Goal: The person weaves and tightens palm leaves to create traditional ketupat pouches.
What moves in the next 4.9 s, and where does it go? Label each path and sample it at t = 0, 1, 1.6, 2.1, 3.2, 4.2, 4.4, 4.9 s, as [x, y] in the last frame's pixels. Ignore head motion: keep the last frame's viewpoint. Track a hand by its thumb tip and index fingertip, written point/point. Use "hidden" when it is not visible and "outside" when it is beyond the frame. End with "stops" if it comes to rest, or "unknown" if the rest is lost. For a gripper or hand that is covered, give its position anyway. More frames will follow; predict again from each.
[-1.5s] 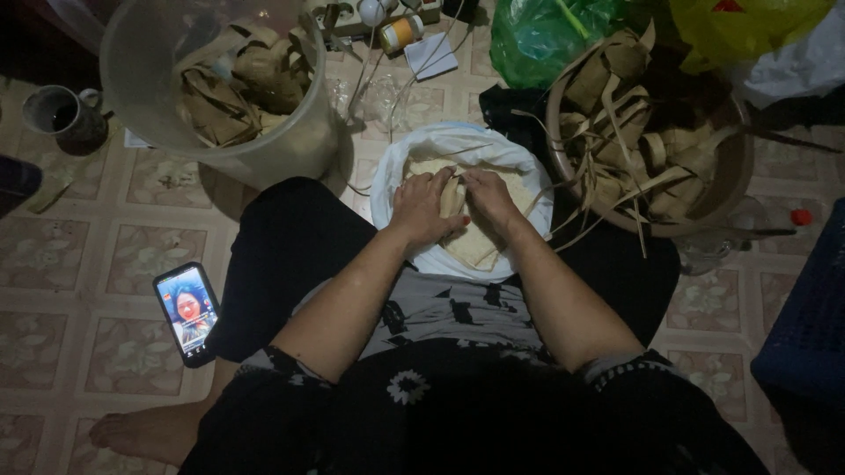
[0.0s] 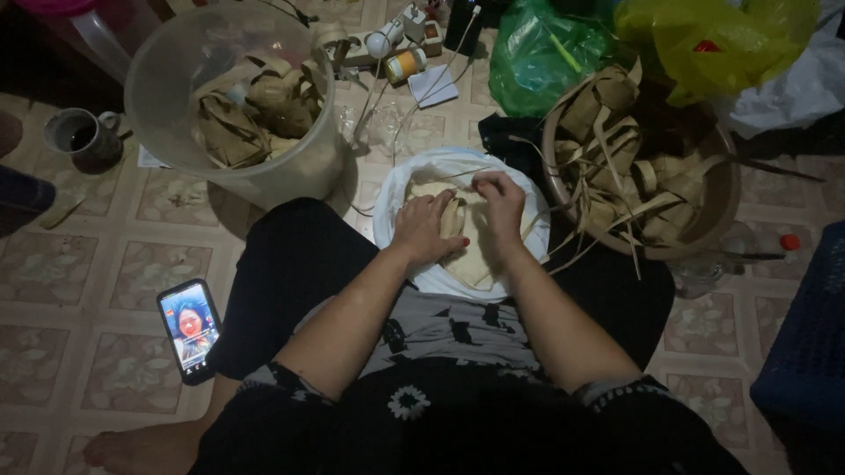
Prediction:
right hand: [478, 187]/[473, 179] [471, 187]/[469, 177] [497, 180]/[492, 168] [458, 193]/[456, 192] [469, 187]/[453, 193] [463, 189]/[457, 189] [493, 190]/[476, 169] [474, 184]/[471, 176]

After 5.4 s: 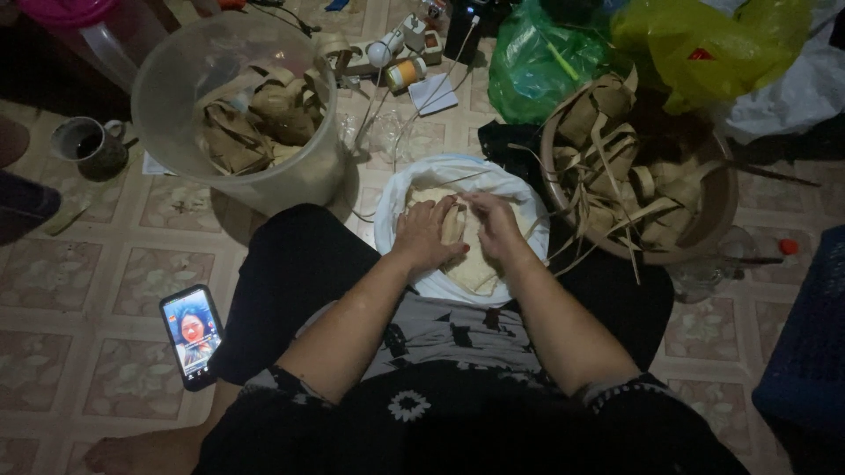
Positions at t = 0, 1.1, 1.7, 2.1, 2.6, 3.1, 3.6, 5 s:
right hand: [471, 191]/[462, 189] [457, 201]/[451, 203] [461, 203]/[454, 203] [461, 201]/[453, 204] [464, 206]/[447, 203] [467, 210]/[452, 208] stops

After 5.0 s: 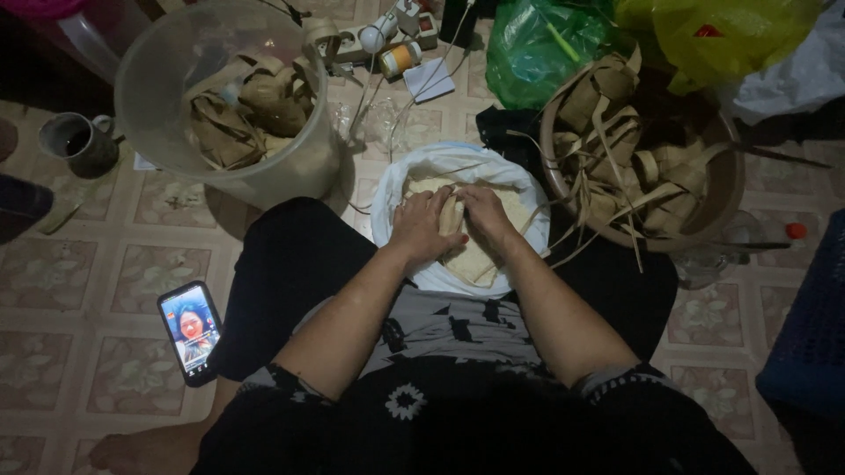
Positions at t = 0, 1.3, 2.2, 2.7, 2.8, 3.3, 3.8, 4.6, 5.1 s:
right hand: [464, 196]/[448, 198] [462, 202]/[452, 202] [463, 205]/[457, 194] [478, 180]/[471, 167] [468, 185]/[462, 168] [453, 204]/[449, 194] [474, 186]/[464, 174] [456, 190]/[448, 185] [459, 189]/[453, 181]

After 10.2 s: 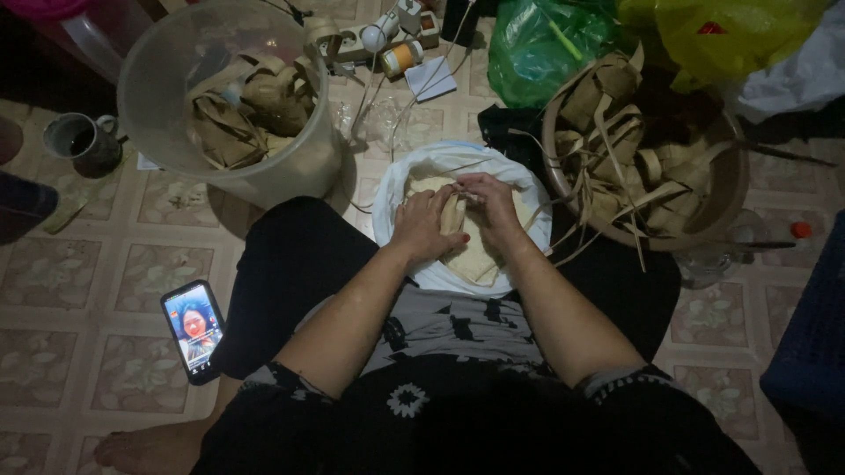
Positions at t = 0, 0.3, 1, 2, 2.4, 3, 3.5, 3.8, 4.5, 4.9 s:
right hand: [468, 186]/[459, 173] [459, 189]/[451, 183] [458, 186]/[451, 192] stops

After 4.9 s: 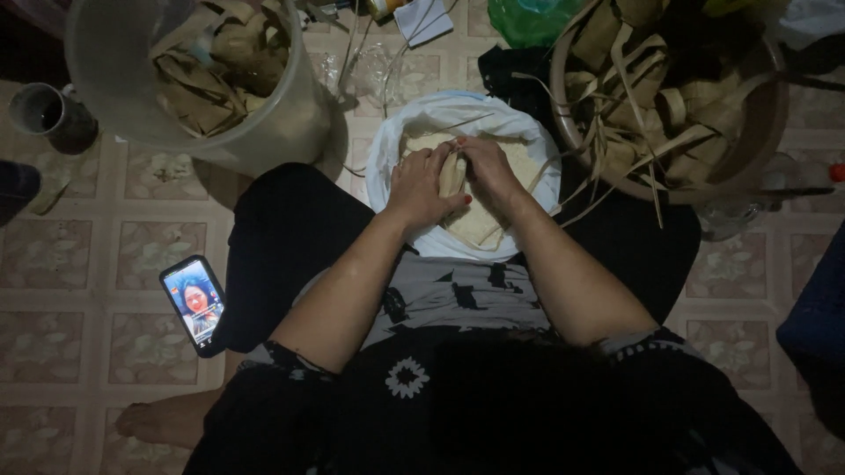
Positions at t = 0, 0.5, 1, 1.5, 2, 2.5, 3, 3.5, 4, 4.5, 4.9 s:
right hand: [458, 143]/[449, 156] [459, 146]/[447, 156] [456, 143]/[444, 153] [460, 142]/[449, 155] [459, 139]/[447, 153] [462, 145]/[451, 157] [459, 141]/[451, 156] [464, 141]/[451, 152] [472, 147]/[463, 150] [478, 135]/[470, 131] [465, 158]/[458, 148]

